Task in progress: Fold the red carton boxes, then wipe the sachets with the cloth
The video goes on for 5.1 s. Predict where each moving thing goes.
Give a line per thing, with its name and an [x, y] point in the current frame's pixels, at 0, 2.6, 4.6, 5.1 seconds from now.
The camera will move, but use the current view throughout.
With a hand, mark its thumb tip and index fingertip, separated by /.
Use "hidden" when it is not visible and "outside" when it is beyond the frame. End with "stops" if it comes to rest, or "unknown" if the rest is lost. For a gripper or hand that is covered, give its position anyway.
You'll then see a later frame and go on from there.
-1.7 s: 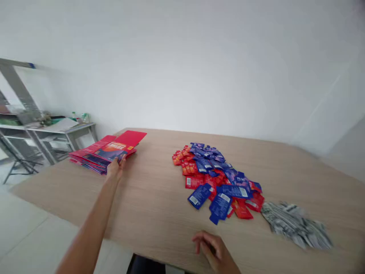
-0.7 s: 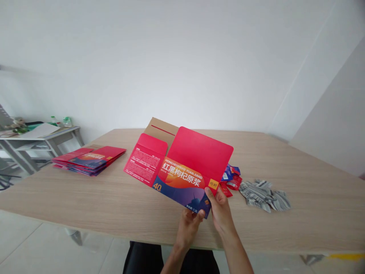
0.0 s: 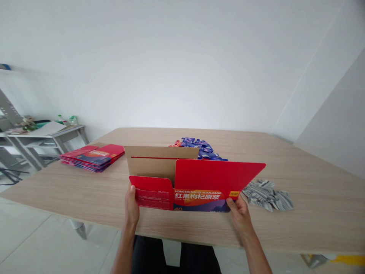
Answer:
red carton box: [185, 185] [176, 188] [181, 192] [178, 189]
left hand: [134, 184]/[141, 186] [148, 207]/[146, 203] [157, 220]/[145, 208] [152, 208]/[141, 211]
right hand: [227, 195]/[224, 183] [229, 223]/[225, 202] unknown

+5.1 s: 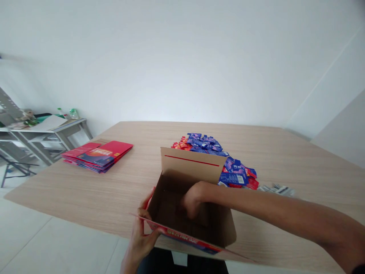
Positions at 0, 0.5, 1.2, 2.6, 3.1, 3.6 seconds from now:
red carton box: [191, 207] [143, 186] [143, 163] [154, 129] stops
left hand: [160, 222]/[148, 223] [127, 200]/[113, 194] [154, 182]/[123, 178] [148, 141]/[141, 139] [120, 157]/[113, 153] [108, 154]/[108, 155]

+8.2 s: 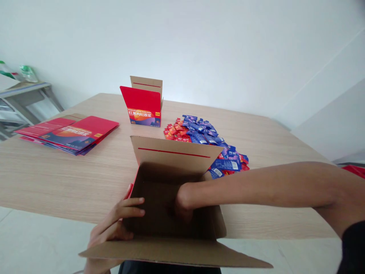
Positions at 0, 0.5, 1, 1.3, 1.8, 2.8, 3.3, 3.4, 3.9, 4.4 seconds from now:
red carton box: [174, 205] [171, 202] [176, 201] [170, 194] [156, 182] [139, 122] [139, 112] [140, 110] [144, 103] [144, 105]
left hand: [132, 244]/[129, 241] [143, 225]/[115, 209] [163, 232]/[147, 263] [184, 232]/[178, 244] [143, 200]/[103, 189] [148, 142]/[122, 137] [147, 132]/[123, 125] [146, 128]/[130, 120] [145, 120]/[139, 116] [99, 141]/[82, 132]

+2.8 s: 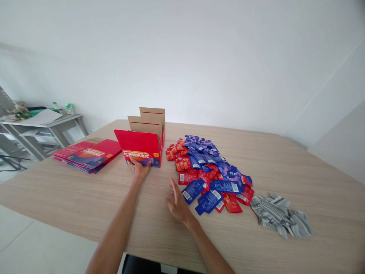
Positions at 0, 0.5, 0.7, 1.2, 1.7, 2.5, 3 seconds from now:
red carton box: [141, 145] [143, 137] [144, 135] [148, 128] [148, 130] [148, 130] hidden
red carton box: [88, 153] [88, 153] [88, 153] [88, 153] [92, 152] [81, 147] [173, 154]
left hand: [150, 162]/[129, 157] [151, 153]/[131, 147] [151, 149]/[138, 142] [150, 141]/[146, 139] [110, 161]/[98, 154] [106, 178]/[88, 165] [180, 201]/[168, 188]
right hand: [167, 199]/[170, 177] [171, 205]/[172, 182] [170, 204]/[173, 182] [168, 202]/[171, 183] [168, 205]/[166, 187] [158, 197]/[155, 187] [178, 191]/[176, 189]

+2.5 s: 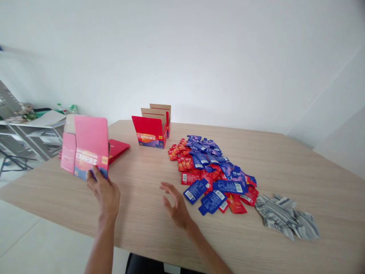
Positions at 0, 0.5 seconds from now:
red carton box: [86, 147] [176, 153]
left hand: [110, 177]/[93, 165] [184, 201]/[172, 188]
right hand: [162, 197]/[158, 187] [182, 190]/[179, 188]

